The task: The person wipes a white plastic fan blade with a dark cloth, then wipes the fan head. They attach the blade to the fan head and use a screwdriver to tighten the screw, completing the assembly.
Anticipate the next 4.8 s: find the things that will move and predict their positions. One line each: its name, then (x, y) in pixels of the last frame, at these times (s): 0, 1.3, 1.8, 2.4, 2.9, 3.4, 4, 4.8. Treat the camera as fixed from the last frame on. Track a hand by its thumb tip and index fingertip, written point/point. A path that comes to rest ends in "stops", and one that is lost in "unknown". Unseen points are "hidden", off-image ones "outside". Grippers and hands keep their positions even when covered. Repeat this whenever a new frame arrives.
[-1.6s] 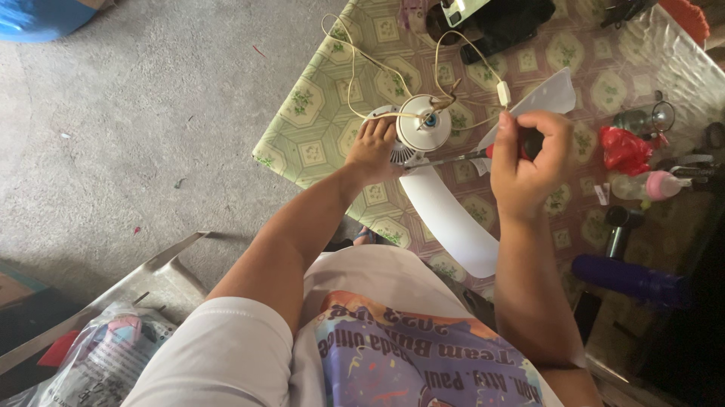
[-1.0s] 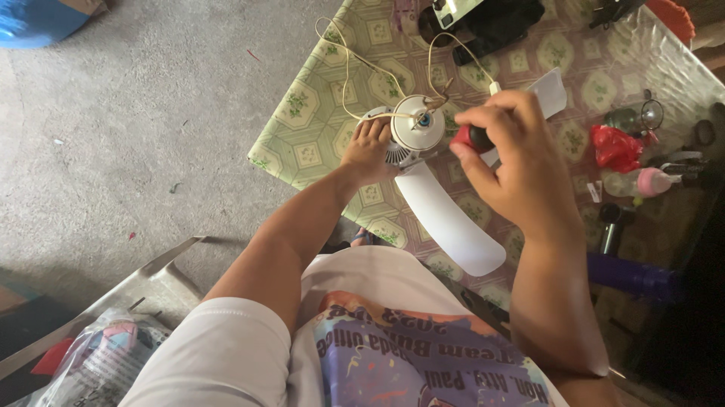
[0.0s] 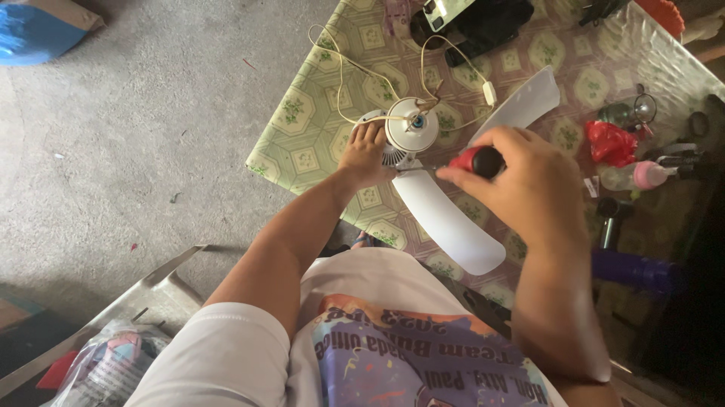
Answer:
screwdriver with red and black handle: (467, 163) (462, 160) (469, 155) (460, 161) (466, 162) (475, 143) (470, 158) (475, 152)
left hand: (394, 175)/(386, 125) (393, 172)/(387, 124) (389, 173)/(385, 141) (393, 169)/(380, 126) stops
right hand: (446, 175)/(473, 137) (449, 182)/(453, 137) (447, 165)/(467, 135) (452, 176)/(461, 144) (450, 182)/(461, 149) (465, 149)/(473, 120) (445, 164)/(456, 134) (452, 150)/(461, 137)

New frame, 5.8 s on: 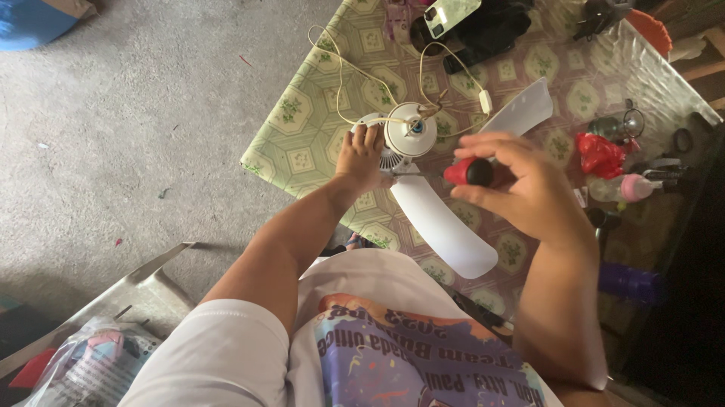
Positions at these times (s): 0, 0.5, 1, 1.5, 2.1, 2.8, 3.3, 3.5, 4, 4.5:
screwdriver with red and black handle: (459, 173) (461, 167) (467, 162) (457, 170) (474, 171) (460, 178) (466, 177) (452, 165) (469, 171) (450, 157)
right hand: (462, 188)/(467, 158) (465, 187)/(451, 149) (460, 161)/(474, 148) (472, 188)/(460, 156) (454, 171)/(446, 159) (440, 178)/(471, 157) (458, 183)/(446, 175) (474, 186)/(459, 150) (452, 171)/(473, 144) (450, 170)/(460, 134)

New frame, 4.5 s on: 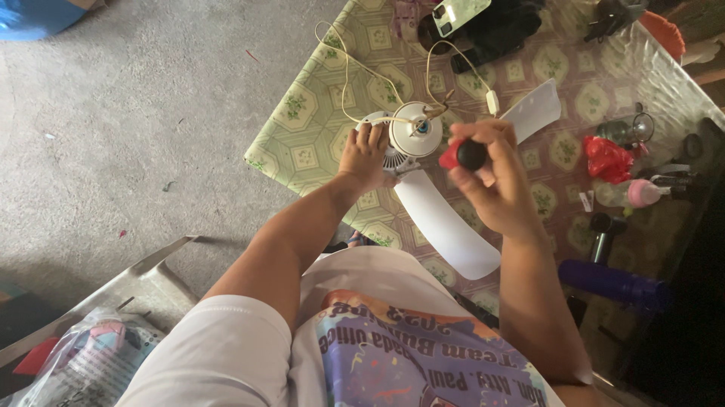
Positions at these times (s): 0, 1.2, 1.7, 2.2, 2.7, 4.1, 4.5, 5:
screwdriver with red and black handle: (454, 157) (472, 164) (455, 154) (470, 160) (446, 169) (466, 162) (444, 151) (433, 157)
right hand: (454, 171)/(465, 135) (448, 165)/(476, 147) (479, 165)/(461, 130) (452, 162)/(484, 122) (433, 177)/(456, 147) (459, 145)/(465, 142) (443, 163)/(449, 128) (415, 172)/(445, 135)

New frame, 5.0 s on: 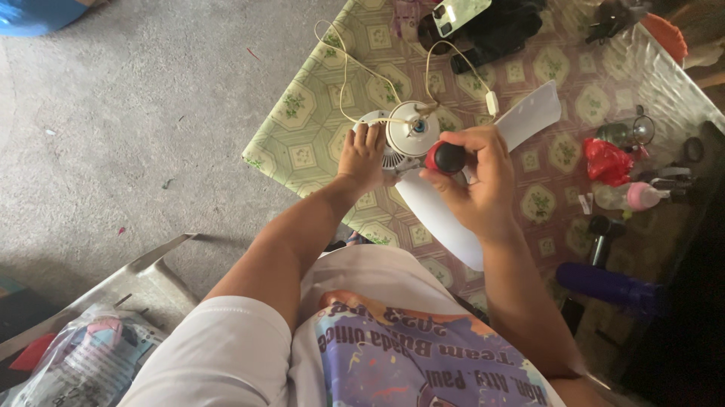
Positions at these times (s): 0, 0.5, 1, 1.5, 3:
screwdriver with red and black handle: (436, 159) (471, 161) (450, 162) (453, 164) (579, 164)
right hand: (418, 174)/(449, 137) (447, 156)/(491, 138) (436, 175)/(453, 139) (437, 175)/(458, 143) (580, 162)/(620, 157)

